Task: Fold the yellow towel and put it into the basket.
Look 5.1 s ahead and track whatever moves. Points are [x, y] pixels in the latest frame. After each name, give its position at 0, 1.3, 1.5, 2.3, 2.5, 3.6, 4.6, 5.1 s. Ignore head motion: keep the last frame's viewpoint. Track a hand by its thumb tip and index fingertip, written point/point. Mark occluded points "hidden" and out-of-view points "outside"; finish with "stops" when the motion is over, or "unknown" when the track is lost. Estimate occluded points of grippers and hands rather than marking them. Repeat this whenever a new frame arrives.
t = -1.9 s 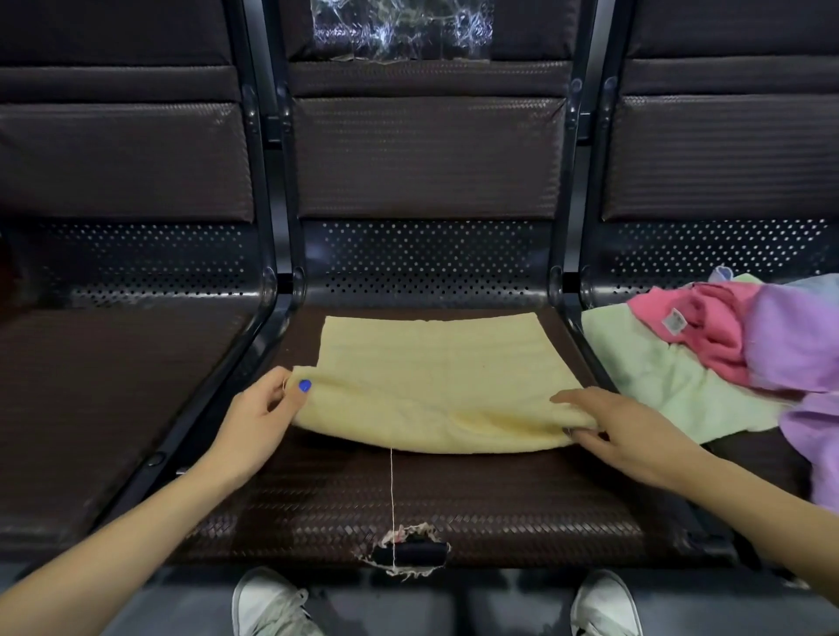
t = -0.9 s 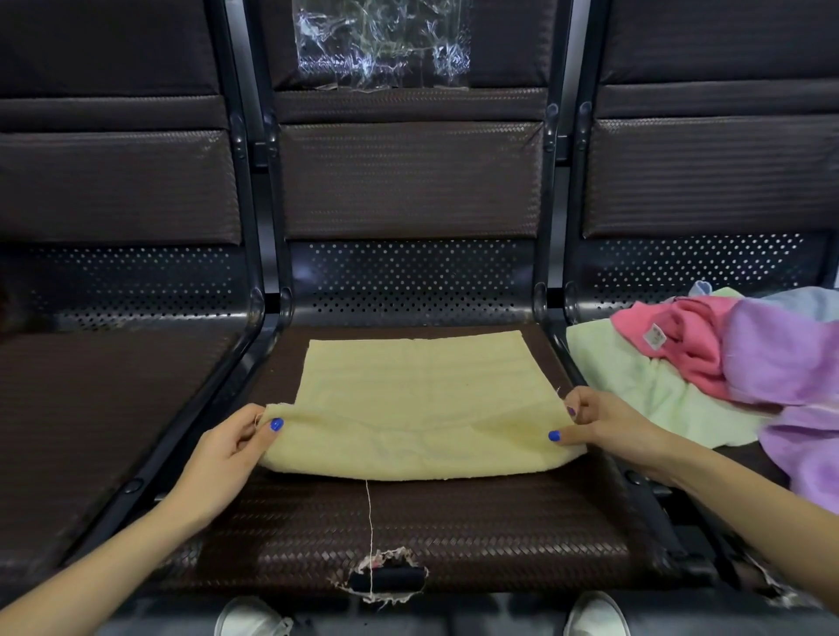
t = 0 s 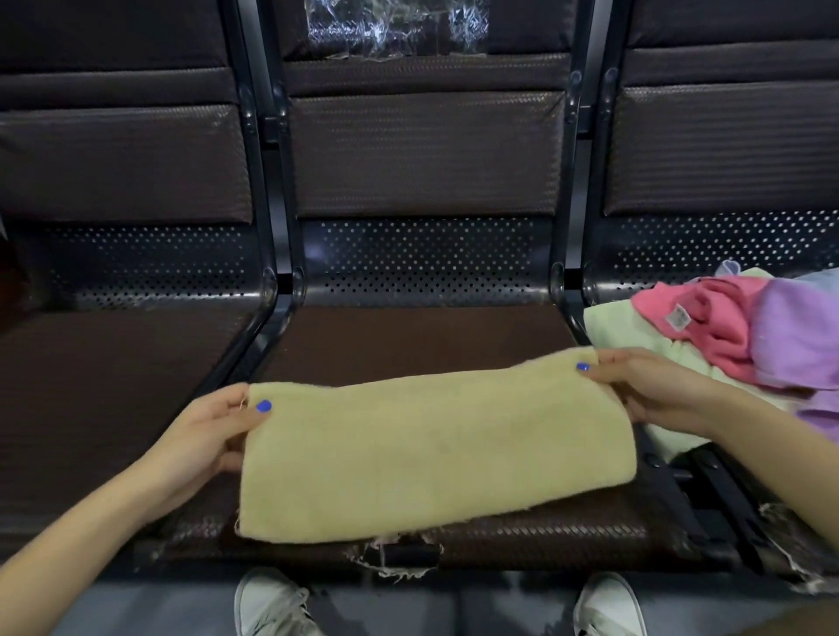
yellow towel: [433, 449] [434, 425] [431, 425] [426, 428] [420, 430] [359, 433] [350, 436] [369, 441]
left hand: [287, 402]/[291, 409] [364, 493]/[389, 482] [363, 507]/[390, 452] [479, 449]/[487, 414] [517, 465]/[508, 414] [296, 385]/[289, 407] [294, 440]/[286, 435] [298, 419]/[283, 429]
right hand: [564, 375]/[554, 380] [547, 406]/[579, 425] [549, 391]/[563, 402] [554, 404]/[558, 403] [543, 392]/[531, 385] [260, 449]/[257, 426] [413, 459]/[399, 449] [421, 411]/[412, 406]

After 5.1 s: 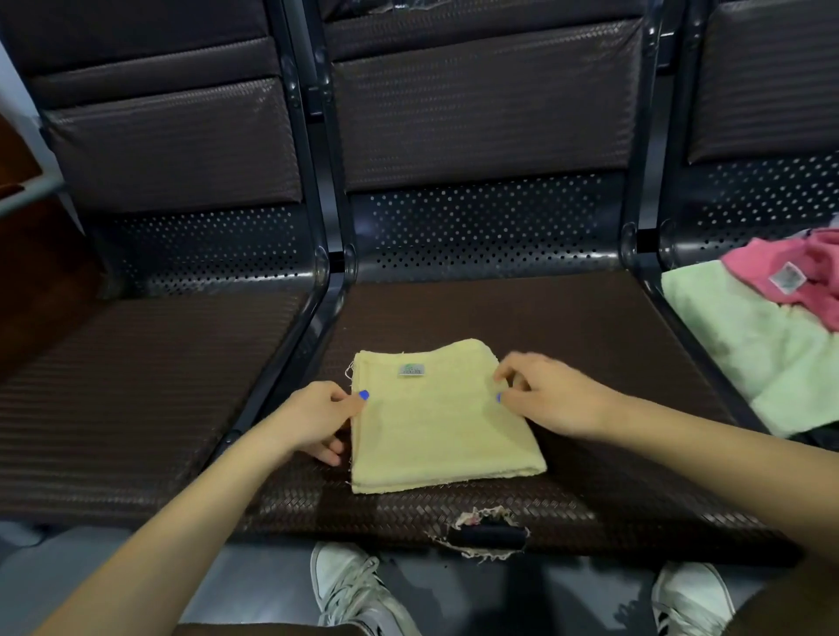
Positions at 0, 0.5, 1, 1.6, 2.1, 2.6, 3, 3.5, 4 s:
yellow towel: [439, 420] [437, 421] [437, 418] [442, 413] [539, 388] [549, 473] [550, 479] [552, 470] [542, 451]
left hand: [366, 398]/[351, 408] [352, 474]/[375, 446] [381, 422]/[356, 397] [399, 369]/[408, 379] [480, 415]/[475, 382] [483, 505]/[489, 441] [503, 511]/[486, 476] [491, 445]/[450, 456] [471, 390]/[443, 406]
right hand: [494, 388]/[484, 383] [527, 428]/[472, 410] [517, 402]/[481, 409] [479, 380]/[486, 371] [620, 412]/[581, 367] [621, 484]/[575, 440] [609, 459]/[580, 446] [610, 445]/[669, 445] [607, 415]/[640, 444]

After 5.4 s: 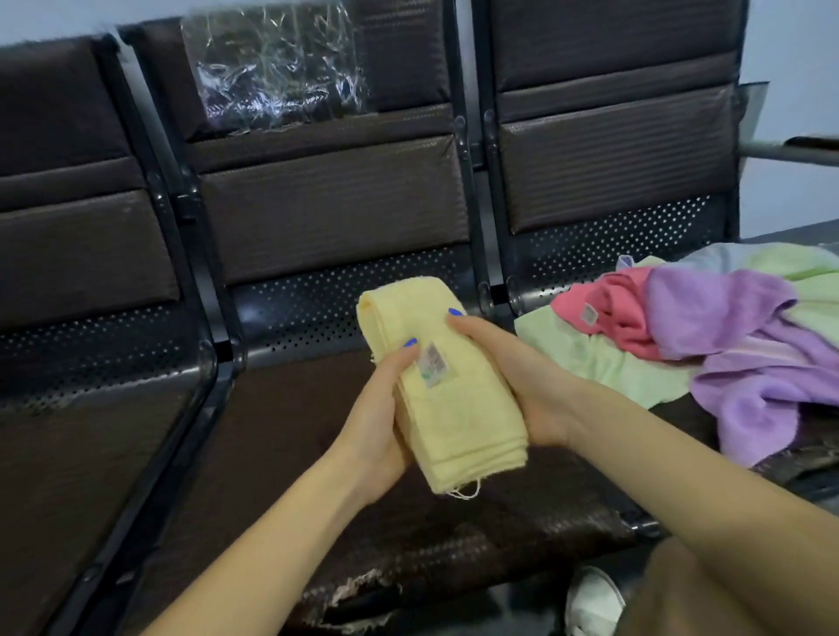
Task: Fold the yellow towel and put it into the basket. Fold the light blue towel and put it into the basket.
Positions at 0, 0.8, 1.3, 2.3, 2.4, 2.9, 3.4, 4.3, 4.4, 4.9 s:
yellow towel: [442, 383] outside outside outside outside outside outside hidden hidden hidden
left hand: [425, 349]/[453, 351] outside outside outside outside outside [551, 363]/[576, 379] [440, 389]/[449, 408] [449, 393]/[455, 415] [472, 418]/[475, 429]
right hand: [444, 318]/[415, 361] outside outside outside outside outside outside [694, 351]/[707, 328] [726, 362]/[742, 330] [809, 361]/outside

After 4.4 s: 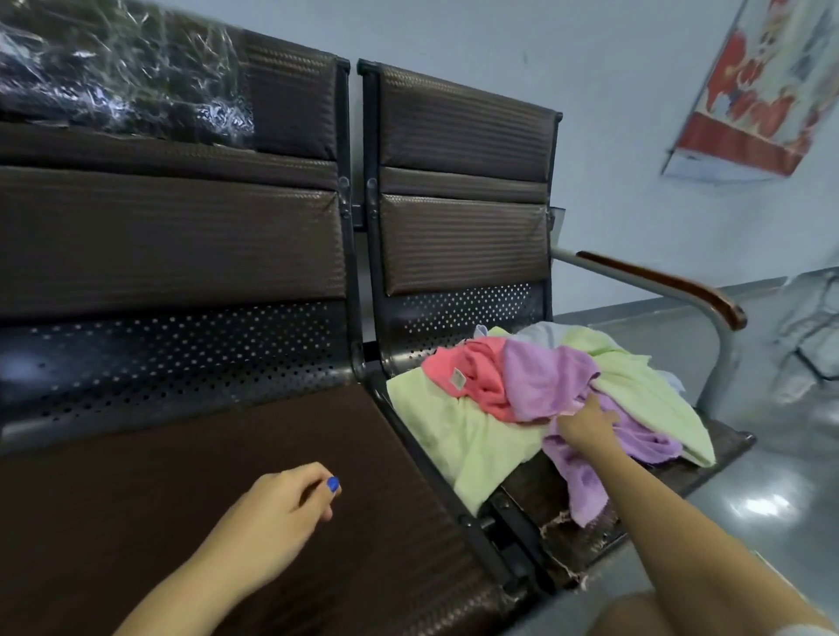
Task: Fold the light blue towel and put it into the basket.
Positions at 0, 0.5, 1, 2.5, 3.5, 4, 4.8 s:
light blue striped towel: [541, 333] [541, 333] [541, 333] [541, 333] [541, 333] [586, 360] [451, 343]
purple towel: [574, 407] [576, 413] [577, 419] [569, 423] stops
light green towel: [640, 389] [640, 389] [640, 389] [690, 424] [705, 454] stops
left hand: [334, 477]/[341, 504] [354, 501]/[357, 515] [355, 511]/[362, 522] [347, 520]/[357, 529] [343, 530]/[344, 538] [351, 524]/[339, 531] [313, 419]/[340, 426]
right hand: [562, 423]/[569, 395] [609, 420]/[635, 409] [637, 424]/[641, 431] [767, 475]/[755, 489] [555, 385]/[549, 387] [591, 398]/[604, 386] [363, 367]/[374, 380]

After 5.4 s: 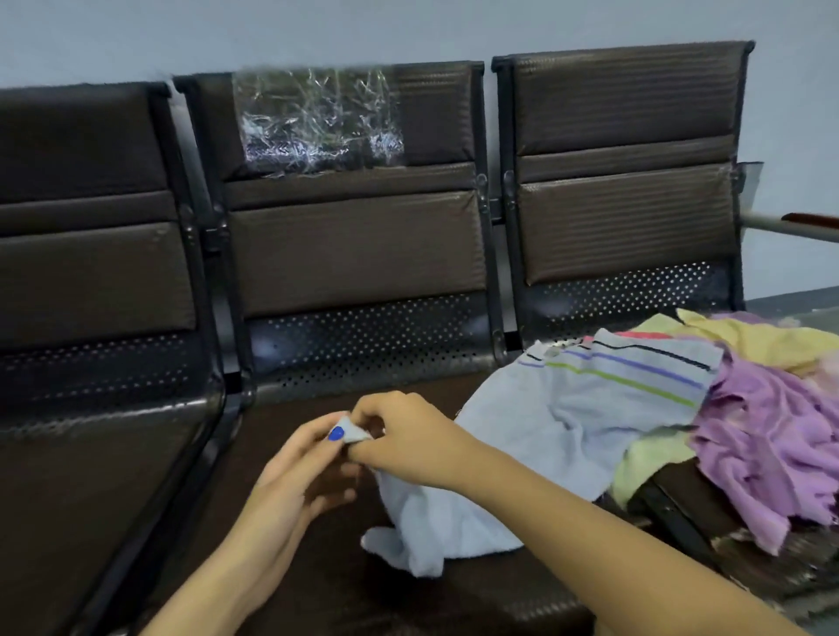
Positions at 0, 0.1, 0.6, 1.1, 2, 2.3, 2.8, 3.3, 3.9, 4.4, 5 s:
light blue striped towel: [544, 439] [536, 430] [524, 419] [524, 420] [545, 420] [541, 425] [450, 481] [510, 479] [440, 465] [414, 469] [357, 477]
left hand: [342, 442]/[361, 420] [345, 433]/[350, 418] [368, 420]/[375, 405] [367, 439]/[390, 411] [418, 444]/[415, 433] [384, 414]/[387, 410] [191, 450]/[185, 454] [480, 481]/[485, 485] [356, 391]/[366, 392] [280, 386]/[291, 383] [151, 424]/[159, 424]
right hand: [344, 449]/[348, 442] [330, 447]/[333, 448] [353, 426]/[364, 435] [384, 441]/[376, 448] [405, 471]/[438, 474] [412, 449]/[450, 461] [468, 447]/[491, 453] [438, 431]/[444, 440] [426, 477]/[426, 433] [395, 475]/[443, 455] [483, 400]/[488, 401]

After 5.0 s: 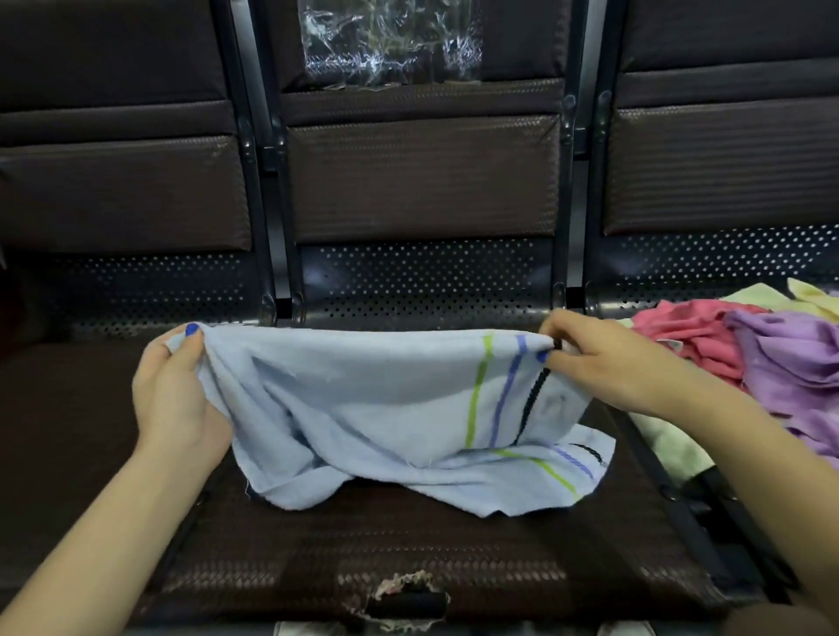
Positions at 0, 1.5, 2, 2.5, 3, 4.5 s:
light blue striped towel: [400, 413] [464, 481] [460, 466] [456, 470] [456, 468] [499, 440]
left hand: [203, 332]/[210, 333] [484, 415]/[473, 375] [461, 391]/[457, 384] [460, 393]/[464, 351] [465, 407]/[471, 378] [460, 397]/[450, 413]
right hand: [544, 353]/[550, 355] [467, 400]/[456, 371] [481, 378]/[465, 379] [463, 391]/[460, 361] [463, 381]/[446, 390] [558, 275]/[562, 311]

